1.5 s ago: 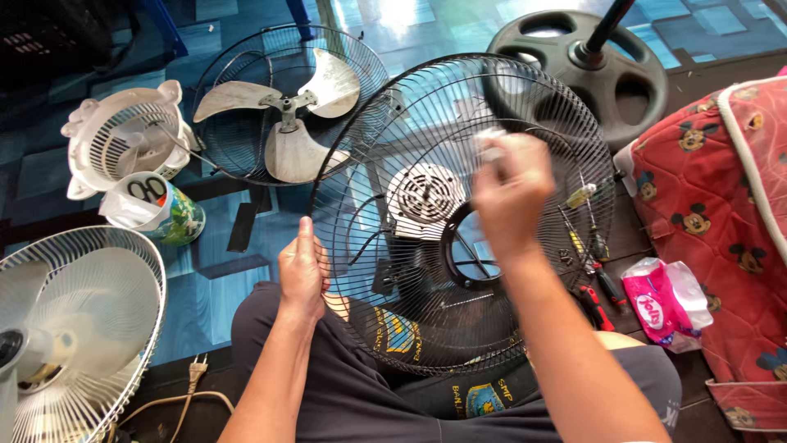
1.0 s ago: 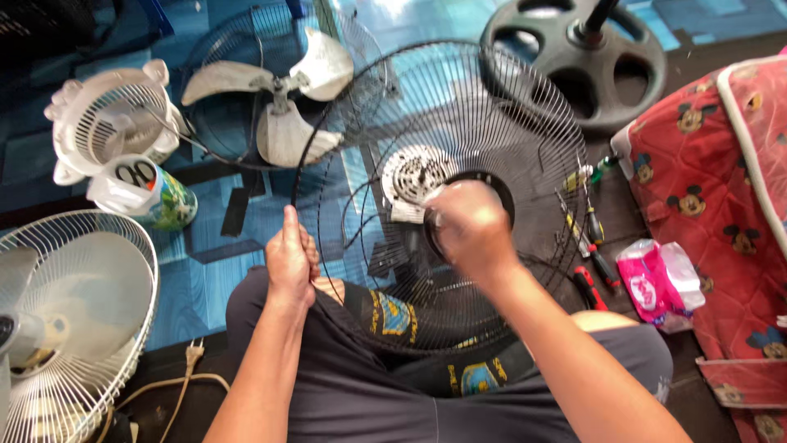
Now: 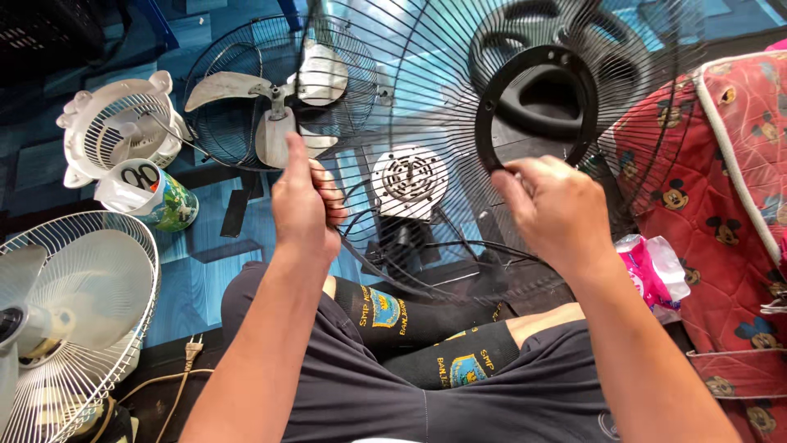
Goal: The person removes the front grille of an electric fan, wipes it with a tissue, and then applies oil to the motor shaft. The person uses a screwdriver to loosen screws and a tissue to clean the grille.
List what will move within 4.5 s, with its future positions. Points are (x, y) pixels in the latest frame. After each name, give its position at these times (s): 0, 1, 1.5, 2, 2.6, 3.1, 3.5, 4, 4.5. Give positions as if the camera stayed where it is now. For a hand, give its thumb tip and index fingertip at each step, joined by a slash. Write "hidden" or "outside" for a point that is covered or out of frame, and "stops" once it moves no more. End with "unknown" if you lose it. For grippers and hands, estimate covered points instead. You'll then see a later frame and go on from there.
black wire fan grille: (510, 111) (462, 147) (450, 162) (452, 161) (451, 157) (453, 156) (437, 145) (418, 162) (420, 170)
crumpled white tissue: (543, 236) (588, 220) (518, 187) (451, 211) (413, 252) (407, 253) (411, 261) (444, 217) (405, 247)
left hand: (285, 130)/(310, 173) (340, 271)/(340, 219) (343, 287)/(335, 238) (351, 283)/(340, 239) (346, 264)/(343, 235) (343, 262)/(343, 232) (331, 252)/(330, 225) (318, 252)/(322, 232) (326, 248)/(325, 228)
right hand: (500, 182)/(508, 173) (611, 193)/(595, 204) (507, 199)/(520, 173) (455, 220)/(450, 193) (425, 266)/(412, 258) (419, 264)/(404, 250) (420, 270)/(420, 258) (451, 220)/(448, 205) (405, 255)/(406, 248)

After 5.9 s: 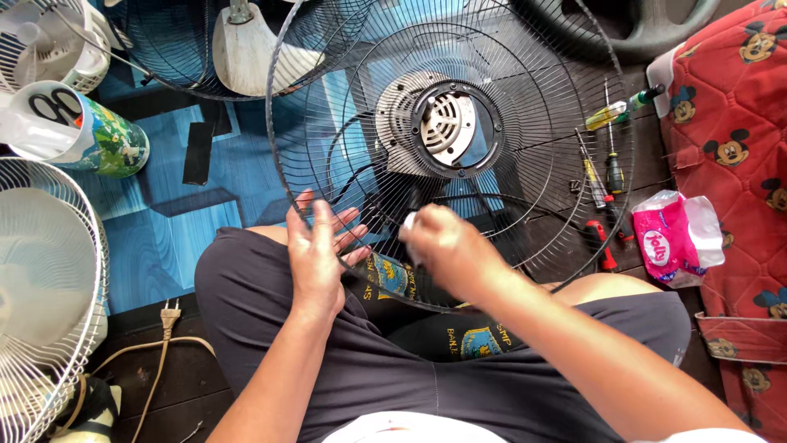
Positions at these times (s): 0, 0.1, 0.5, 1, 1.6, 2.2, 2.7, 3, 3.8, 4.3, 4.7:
crumpled white tissue: (409, 226) (407, 244) (420, 250) (472, 194) (433, 187) (410, 243) (438, 183) (439, 184) (420, 223) (445, 180) (443, 182)
left hand: (318, 206)/(314, 195) (311, 204)/(313, 195) (305, 202)/(311, 193) (315, 213)/(308, 204) (343, 243)/(320, 214) (333, 237)/(315, 210) (309, 226)/(305, 205) (299, 218)/(310, 207) (308, 209)/(307, 208) (307, 207)/(307, 203) (310, 212)/(307, 199)
right hand: (419, 256)/(403, 239) (416, 258)/(409, 254) (433, 267)/(430, 258) (469, 204)/(461, 179) (445, 201)/(439, 181) (422, 261)/(425, 255) (442, 208)/(438, 199) (441, 206)/(438, 195) (435, 231)/(439, 228) (454, 192)/(456, 184) (452, 197)/(450, 186)

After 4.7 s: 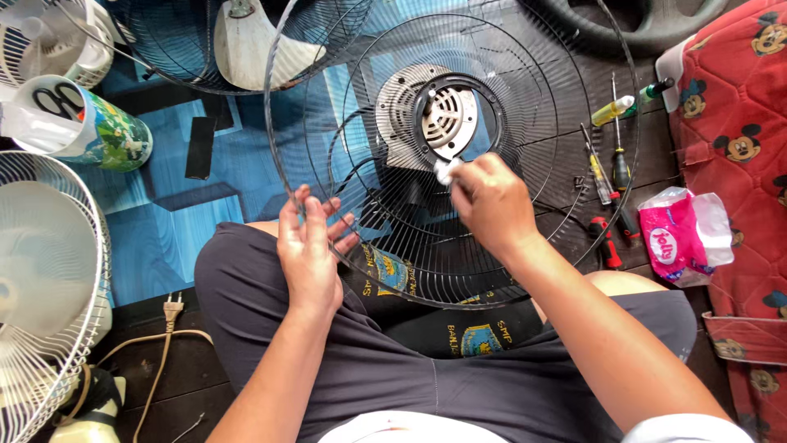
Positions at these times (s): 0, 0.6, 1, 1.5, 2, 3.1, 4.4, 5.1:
crumpled white tissue: (446, 171) (424, 205) (425, 194) (416, 187) (439, 184) (434, 207) (436, 217) (565, 165)
left hand: (311, 203)/(308, 190) (341, 225)/(328, 212) (358, 233)/(340, 215) (349, 232)/(333, 215) (335, 225)/(328, 210) (339, 225)/(327, 208) (351, 222)/(329, 200) (450, 322)/(468, 281)
right hand: (456, 187)/(454, 176) (432, 218)/(428, 209) (430, 201)/(434, 192) (420, 205)/(425, 197) (444, 194)/(441, 184) (447, 215)/(445, 208) (447, 229)/(445, 219) (579, 161)/(563, 141)

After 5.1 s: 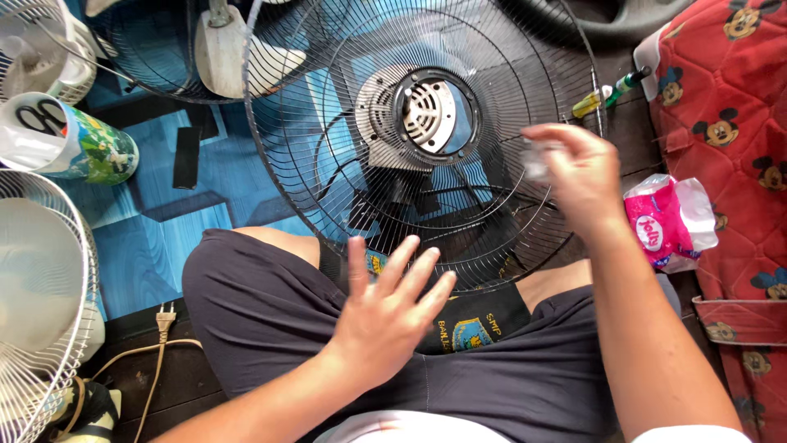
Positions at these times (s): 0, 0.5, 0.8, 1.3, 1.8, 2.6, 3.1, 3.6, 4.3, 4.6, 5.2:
black wire fan grille: (428, 121) (457, 130) (463, 39) (397, 34) (419, 149) (415, 140) (404, 124) (399, 113) (388, 108) (393, 108) (404, 114)
crumpled white tissue: (536, 160) (614, 189) (680, 100) (661, 172) (591, 194) (578, 156) (463, 152) (364, 149) (443, 43) (471, 116) (361, 220)
left hand: (431, 315)/(444, 273) (417, 289)/(423, 279) (405, 272)/(415, 245) outside (236, 188)/(266, 177) (347, 232)/(271, 213) (371, 220)/(290, 164) (377, 198)/(315, 135) (373, 192)/(310, 133) (345, 174)/(311, 135) (331, 176)/(312, 142)
right hand: (549, 156)/(532, 138) (625, 157)/(602, 169) (721, 59)/(681, 70) (750, 106)/(630, 129) (593, 157)/(571, 172) (573, 151)/(607, 128) (462, 151)/(461, 143) (374, 151)/(365, 142) (444, 35)/(442, 29) (475, 120)/(476, 110) (369, 237)/(357, 220)

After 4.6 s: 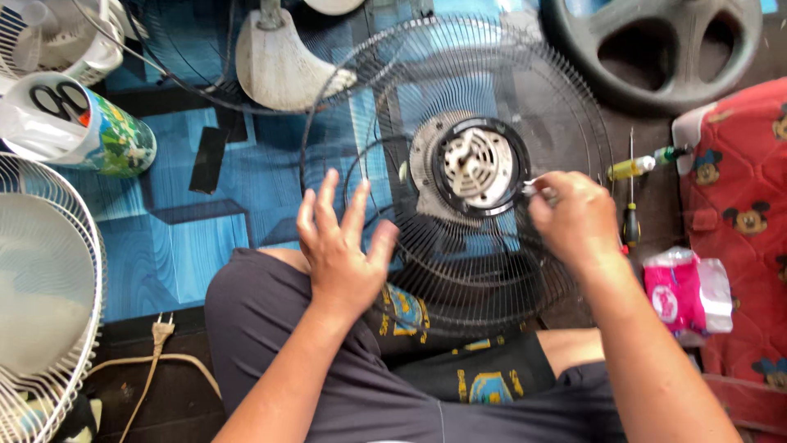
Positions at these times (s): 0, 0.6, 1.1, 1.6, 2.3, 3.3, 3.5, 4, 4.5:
black wire fan grille: (461, 174) (468, 179) (475, 188) (481, 185) (476, 181) (481, 187) (482, 186) (471, 178) (481, 191)
crumpled white tissue: (531, 188) (410, 290) (467, 226) (467, 240) (479, 233) (452, 256) (429, 297) (445, 258) (467, 264)
left hand: (395, 231)/(367, 185) (376, 227)/(365, 190) (375, 210)/(328, 178) (392, 209)/(321, 169) (384, 177)/(316, 132) (387, 170)/(310, 139) (387, 171)/(312, 138) (380, 126)/(318, 79) (415, 227)/(339, 167)
right hand: (536, 194)/(538, 183) (415, 308)/(407, 290) (472, 234)/(469, 222) (470, 243)/(468, 231) (485, 235)/(481, 223) (456, 260)/(455, 249) (441, 304)/(433, 297) (458, 270)/(449, 259) (477, 266)/(472, 257)

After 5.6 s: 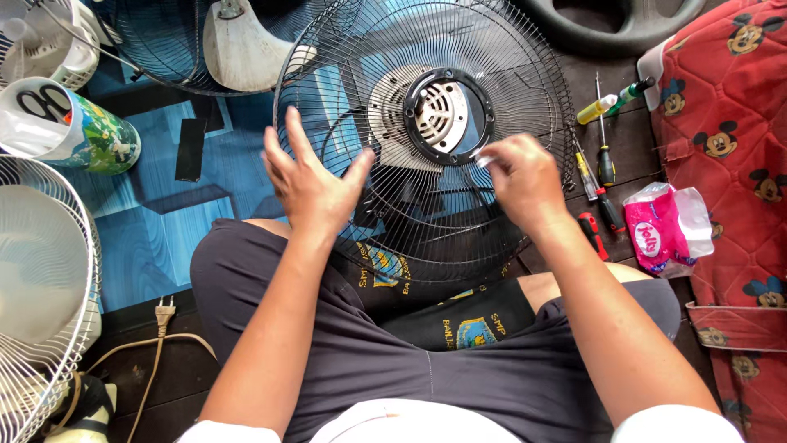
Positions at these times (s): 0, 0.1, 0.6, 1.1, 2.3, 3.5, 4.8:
black wire fan grille: (430, 129) (430, 128) (435, 122) (432, 119) (439, 142) (449, 133) (397, 11)
crumpled white tissue: (483, 160) (471, 174) (444, 212) (480, 164) (596, 185) (618, 189) hidden
left hand: (367, 153)/(285, 108) (371, 155)/(288, 110) (366, 144)/(282, 99) (396, 173)/(338, 120) (440, 201)/(413, 153) (531, 214)/(529, 171) (204, 160)/(229, 157)
right hand: (488, 160)/(483, 153) (475, 176)/(470, 167) (456, 224)/(445, 212) (483, 171)/(475, 161) (604, 183)/(603, 174) (626, 190)/(631, 184) (635, 19)/(608, 38)

